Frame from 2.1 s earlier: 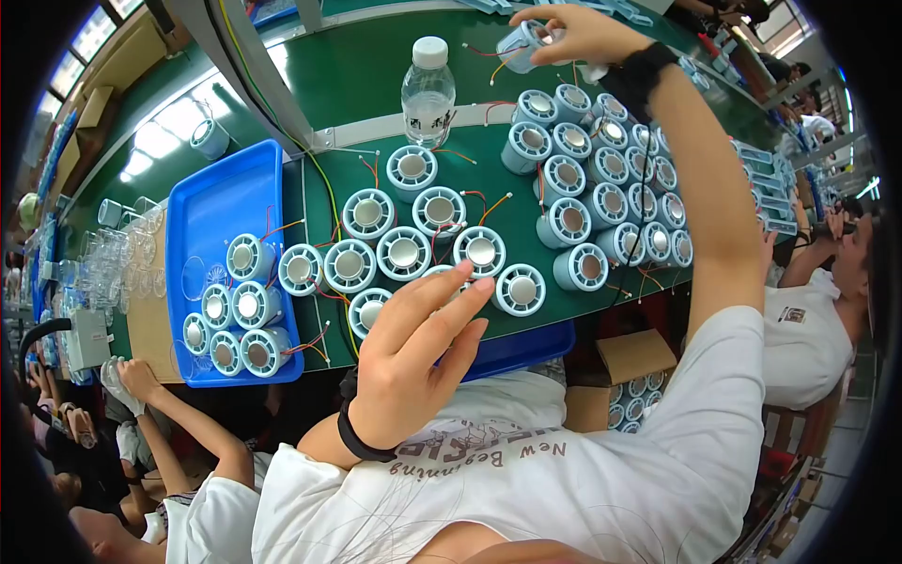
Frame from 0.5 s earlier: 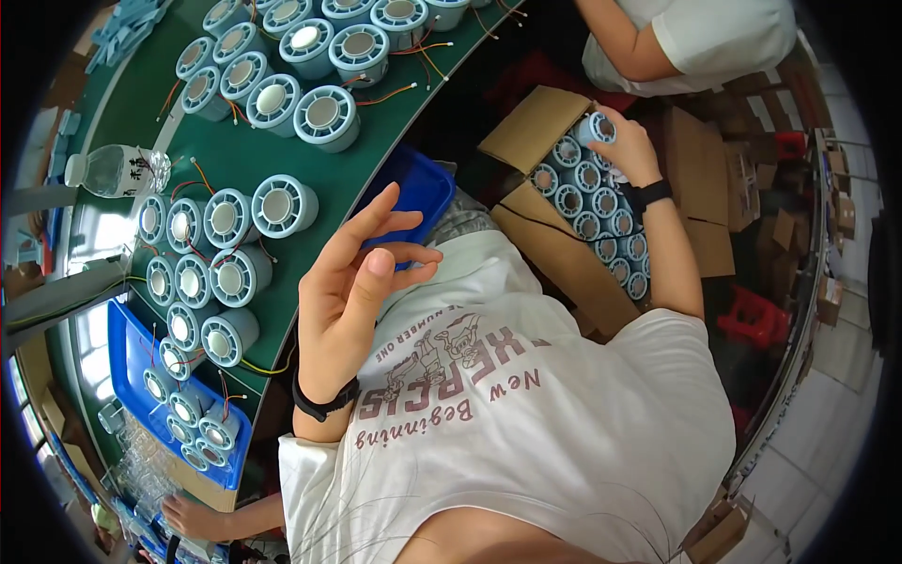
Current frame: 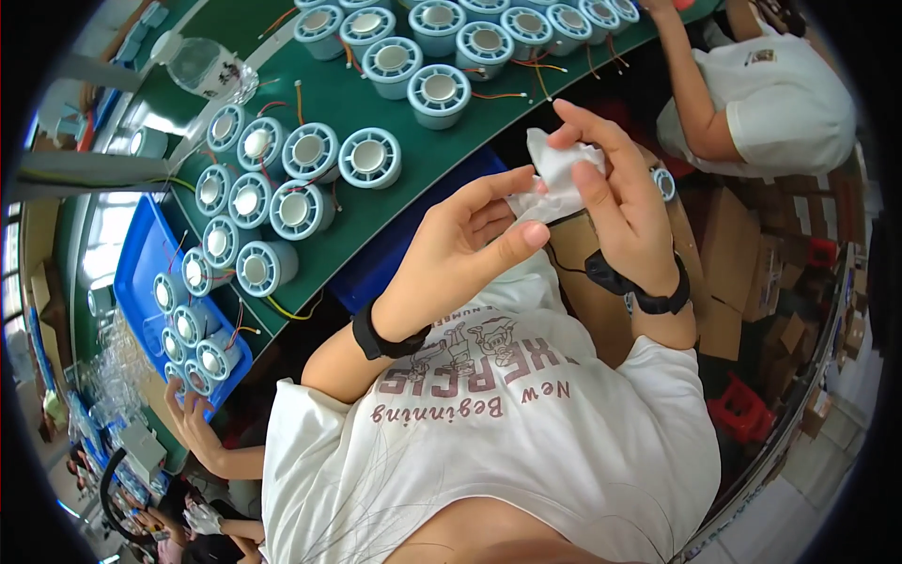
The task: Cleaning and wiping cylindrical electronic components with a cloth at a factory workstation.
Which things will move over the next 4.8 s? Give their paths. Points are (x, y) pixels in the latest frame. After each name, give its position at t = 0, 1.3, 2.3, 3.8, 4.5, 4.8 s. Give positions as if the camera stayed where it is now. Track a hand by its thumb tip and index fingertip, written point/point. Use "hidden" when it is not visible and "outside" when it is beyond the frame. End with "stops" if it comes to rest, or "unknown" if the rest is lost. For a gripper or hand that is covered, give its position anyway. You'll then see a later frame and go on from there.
white wiping cloth: (558, 178) outside outside hidden hidden hidden
light blue cylindrical component: (149, 142) (149, 142) outside (687, 259) (670, 212) (668, 222)
left hand: (528, 216)/(524, 167) (364, 208)/(379, 194) (334, 243)/(298, 190) (549, 242)/(579, 215) (523, 257)/(546, 228) (521, 269)/(537, 245)
right hand: (581, 166)/(562, 108) outside outside (673, 268)/(693, 247) (661, 214)/(686, 198) (679, 204)/(707, 185)

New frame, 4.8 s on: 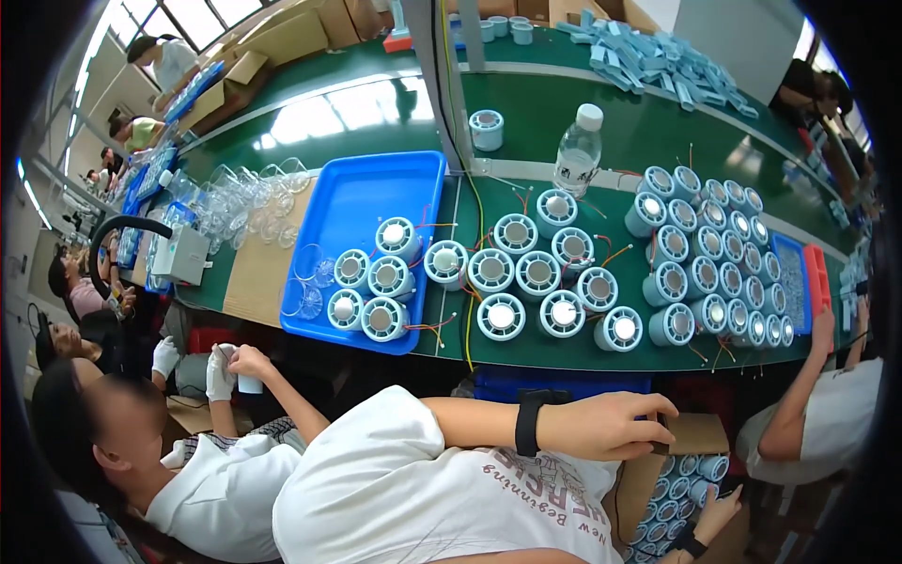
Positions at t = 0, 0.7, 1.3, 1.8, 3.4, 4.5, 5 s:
light blue cylindrical component: (486, 130) (486, 130) (567, 88) (718, 333) (758, 556) hidden hidden
left hand: (642, 448)/(665, 439) (612, 468)/(640, 467) (607, 421)/(634, 409) (665, 375)/(681, 314) unknown
right hand: (716, 482)/(744, 478) (608, 82)/(596, 65) (581, 106)/(550, 75) (728, 362)/(726, 271) outside unknown

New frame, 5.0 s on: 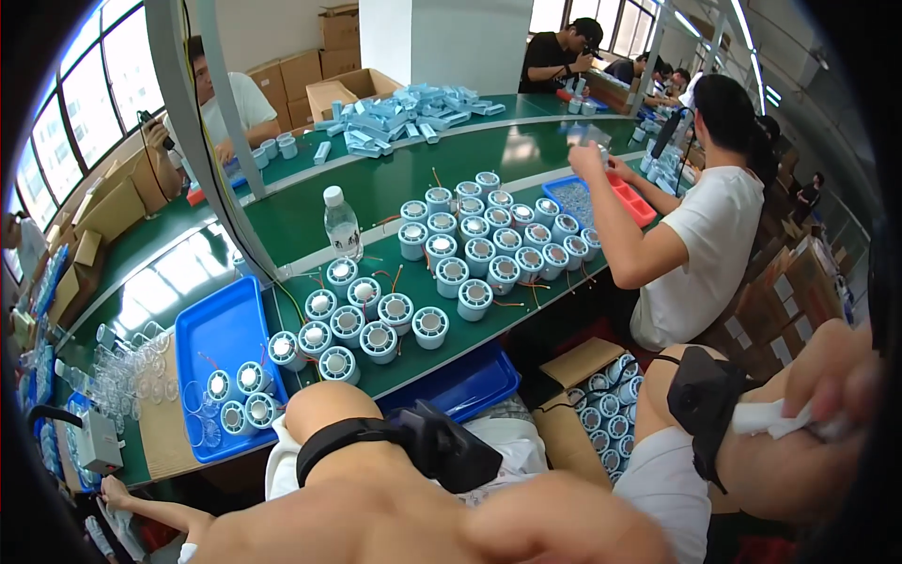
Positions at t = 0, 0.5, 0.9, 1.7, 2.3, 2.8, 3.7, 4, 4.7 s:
white wiping cloth: (782, 419) (736, 500) (716, 526) hidden hidden hidden (511, 296) (538, 323) hidden
light blue cylindrical component: hidden (286, 254) (286, 254) (286, 254) (286, 254) (328, 210) (466, 321) (503, 348) (669, 435)

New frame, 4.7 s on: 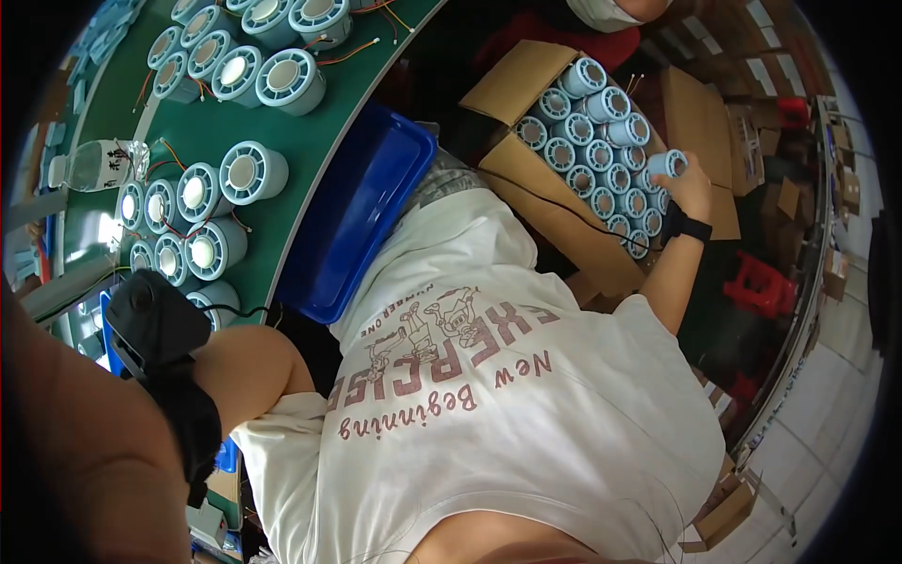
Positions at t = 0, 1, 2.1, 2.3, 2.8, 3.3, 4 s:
white wiping cloth: hidden (552, 63) (327, 150) (300, 129) hidden hidden hidden
light blue cylindrical component: (252, 172) (252, 172) (329, 222) (304, 219) (257, 178) (242, 192) (242, 192)
light blue cylindrical component: (203, 192) (203, 192) (203, 192) (203, 192) (203, 192) (203, 192) (198, 170)
right hand: (657, 174)/(680, 152) (502, 39)/outside (345, 249)/(282, 188) (291, 131)/(255, 127) (279, 157)/(246, 139) (245, 176)/(213, 154) (207, 163)/(203, 132)

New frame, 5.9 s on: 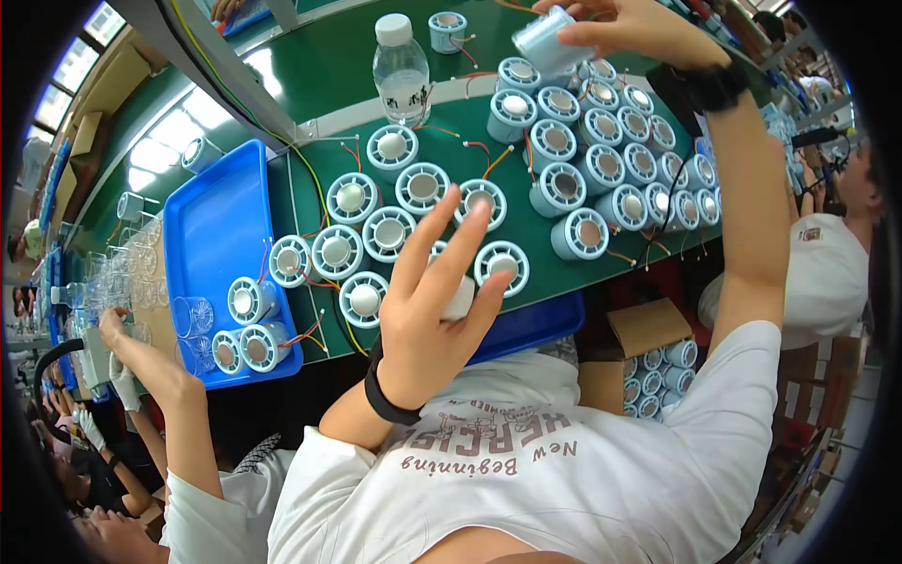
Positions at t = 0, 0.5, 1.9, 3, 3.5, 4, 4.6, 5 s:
white wiping cloth: (457, 298) (513, 333) (574, 372) (515, 348) (559, 350) (562, 367) (573, 365) (587, 372)
light blue cylindrical component: (551, 42) (603, 310) (673, 438) hidden hidden hidden hidden hidden
light blue cylindrical component: (448, 31) (448, 31) (448, 31) (590, 11) (621, 308) (625, 336) (622, 342) (631, 362)
left hand: (497, 276)/(485, 212) (554, 312)/(572, 286) (600, 347)/(603, 343) (548, 351)/(573, 324) (573, 300)/(609, 311) (604, 391)/(616, 305) (607, 405)/(618, 313) (607, 379)/(644, 370)
right hand: (562, 28)/(548, 12) (649, 314)/(624, 245) (683, 434)/(706, 427) (600, 32)/outside (666, 367)/(630, 257) (695, 378)/(669, 303) (699, 364)/(658, 306) (650, 405)/(672, 323)

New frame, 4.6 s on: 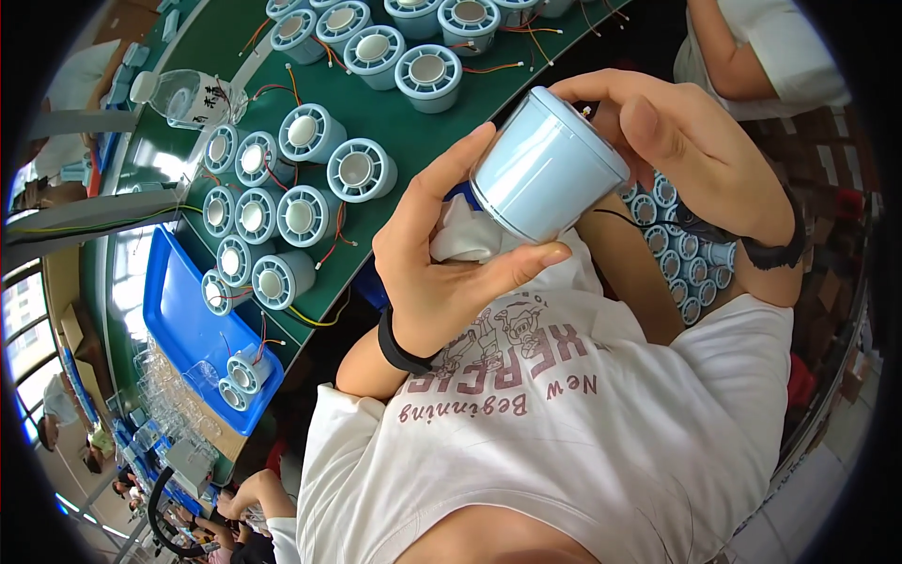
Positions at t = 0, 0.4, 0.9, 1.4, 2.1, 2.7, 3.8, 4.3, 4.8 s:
white wiping cloth: (465, 233) (507, 229) (530, 231) (501, 233) (453, 237) (349, 231) (470, 233) (460, 241) (464, 249)
light blue cylindrical component: (548, 165) (592, 183) (744, 293) (738, 275) hidden hidden hidden hidden hidden
light blue cylindrical component: (147, 163) (147, 163) (147, 163) (147, 163) (268, 3) (276, 31) (536, 165) (543, 175) (550, 182)
left hand: (561, 260)/(484, 134) (558, 221)/(584, 187) (556, 204)/(579, 182) (545, 213)/(589, 197) (425, 261)/(441, 239) (282, 165)/(366, 105) (546, 250)/(470, 141) (549, 255)/(462, 157) (543, 260)/(457, 171)
right hand: (634, 132)/(550, 92) (626, 233)/(603, 107) (736, 299)/(767, 271) (765, 211)/(788, 188) (282, 14)/outside (301, 32)/(251, 18) (613, 191)/(604, 105) (690, 142)/(655, 119) (637, 157)/(553, 91)

